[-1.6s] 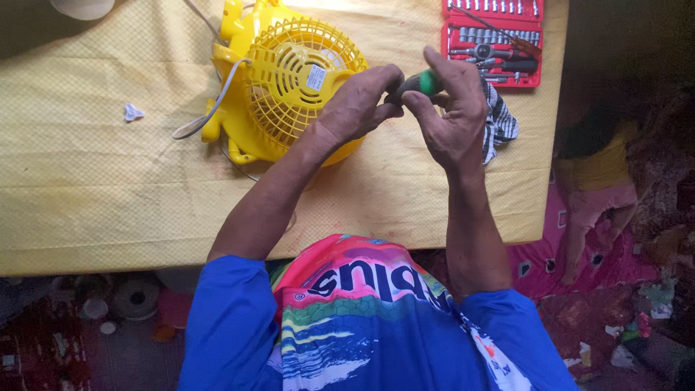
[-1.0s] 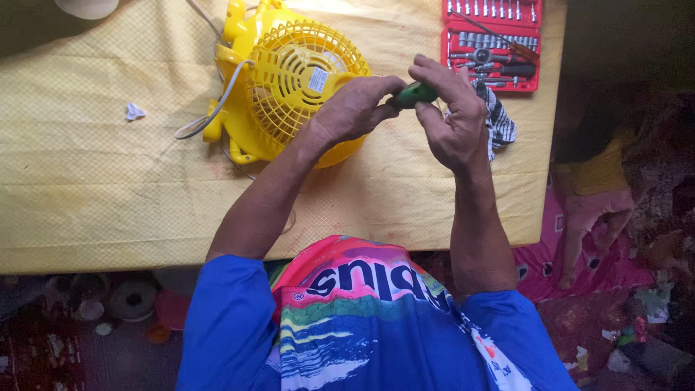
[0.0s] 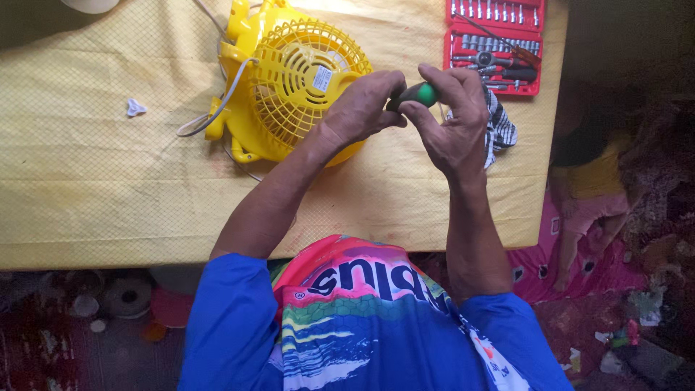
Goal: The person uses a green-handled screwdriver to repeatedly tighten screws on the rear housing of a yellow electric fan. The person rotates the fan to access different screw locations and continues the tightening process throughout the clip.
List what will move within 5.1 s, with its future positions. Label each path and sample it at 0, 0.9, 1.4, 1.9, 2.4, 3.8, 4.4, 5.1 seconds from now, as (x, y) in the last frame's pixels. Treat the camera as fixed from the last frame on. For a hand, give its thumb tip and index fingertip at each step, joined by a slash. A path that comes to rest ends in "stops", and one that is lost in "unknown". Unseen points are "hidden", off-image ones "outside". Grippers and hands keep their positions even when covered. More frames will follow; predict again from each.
green-handled screwdriver: (413, 98) (417, 94) (417, 94) (418, 93) (418, 92) (399, 67) (395, 62) (393, 59)
left hand: (406, 121)/(398, 95) (407, 115)/(414, 86) (406, 114)/(410, 88) (406, 115)/(407, 89) (405, 117)/(404, 87) (401, 90)/(398, 64) (395, 79)/(394, 51) (397, 76)/(395, 48)
right hand: (401, 109)/(425, 67) (427, 104)/(432, 64) (425, 102)/(431, 68) (415, 105)/(434, 67) (416, 102)/(437, 67) (413, 98)/(415, 89) (374, 112)/(373, 104) (378, 110)/(379, 104)

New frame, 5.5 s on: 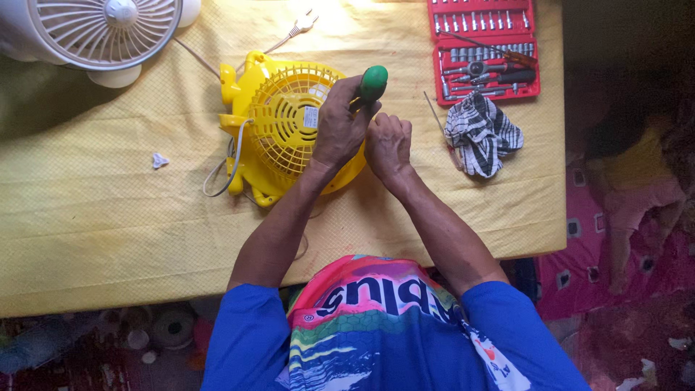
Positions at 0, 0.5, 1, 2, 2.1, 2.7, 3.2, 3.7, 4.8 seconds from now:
green-handled screwdriver: (369, 88) (370, 87) (369, 90) (370, 93) (370, 93) (374, 93) (372, 94) (373, 93) (379, 99)
right hand: (371, 131)/(370, 134) (370, 133)/(370, 126) (369, 136)/(370, 127) (366, 129)/(368, 126) (368, 132)/(365, 119) (365, 140)/(362, 120) (367, 134)/(366, 120) (366, 138)/(364, 117) (410, 87)/(399, 85)

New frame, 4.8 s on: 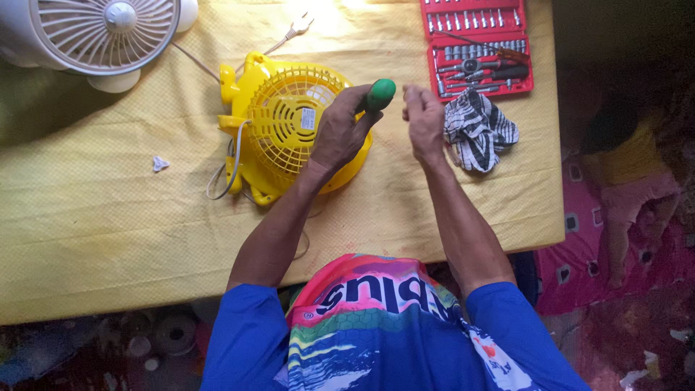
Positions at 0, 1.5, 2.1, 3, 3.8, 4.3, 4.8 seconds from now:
green-handled screwdriver: (377, 99) (451, 131) (457, 127) (421, 120) (420, 119) (421, 119) (420, 126)
yellow electric fan: (292, 127) (321, 134) (325, 144) (325, 146) (324, 145) (324, 143) (328, 147)
left hand: (380, 111)/(374, 86) (361, 139)/(353, 98) (357, 118)/(349, 91) (382, 135)/(389, 107) (388, 132)/(391, 112) (390, 131)/(389, 114) (396, 132)/(386, 110)
right hand: (410, 87)/(400, 86) (454, 127)/(494, 96) (449, 125)/(486, 96) (416, 124)/(434, 92) (415, 123)/(433, 90) (417, 125)/(431, 91) (415, 129)/(420, 95)

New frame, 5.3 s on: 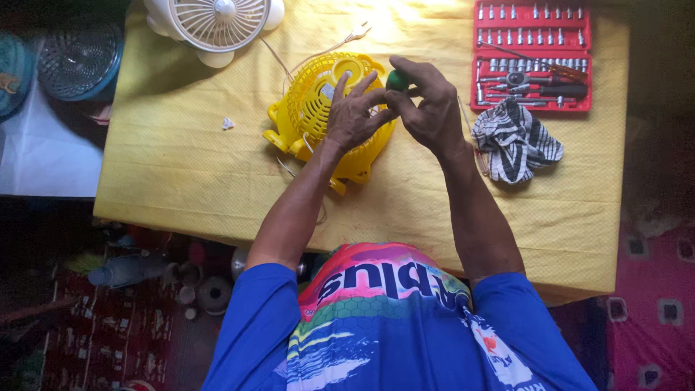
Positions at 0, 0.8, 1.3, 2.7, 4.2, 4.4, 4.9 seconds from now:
right hand: (388, 91)/(393, 59) (388, 89)/(388, 64) (383, 93)/(385, 66) (373, 106)/(378, 75) (395, 91)/(389, 61) (384, 94)/(388, 64) (381, 100)/(388, 64)

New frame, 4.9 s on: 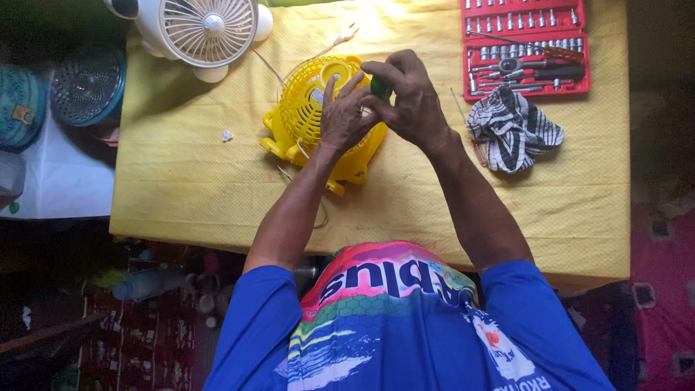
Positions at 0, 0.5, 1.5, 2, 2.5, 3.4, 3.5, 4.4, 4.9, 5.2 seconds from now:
right hand: (367, 102)/(369, 66) (371, 102)/(367, 69) (376, 94)/(371, 70) (377, 93)/(371, 62) (379, 92)/(372, 57) (377, 101)/(376, 69) (371, 102)/(373, 70) (377, 90)/(372, 64) (373, 93)/(370, 63) (381, 86)/(376, 59)

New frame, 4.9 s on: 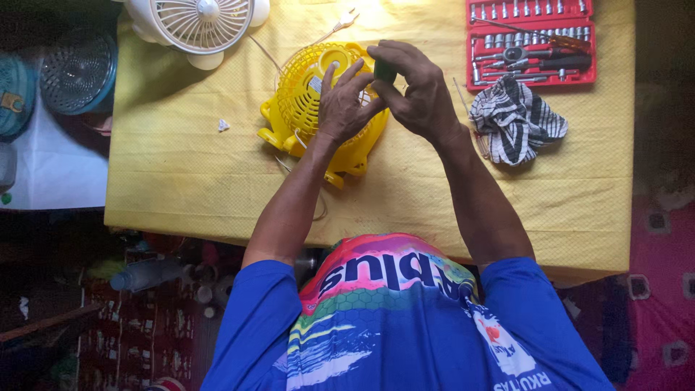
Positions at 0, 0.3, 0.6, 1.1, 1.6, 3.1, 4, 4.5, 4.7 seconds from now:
right hand: (375, 81)/(372, 49) (383, 74)/(378, 45) (384, 79)/(381, 44) (384, 77)/(375, 47) (378, 84)/(377, 49) (378, 83)/(373, 48) (401, 82)/(400, 66) (374, 90)/(375, 51) (375, 89)/(375, 52)

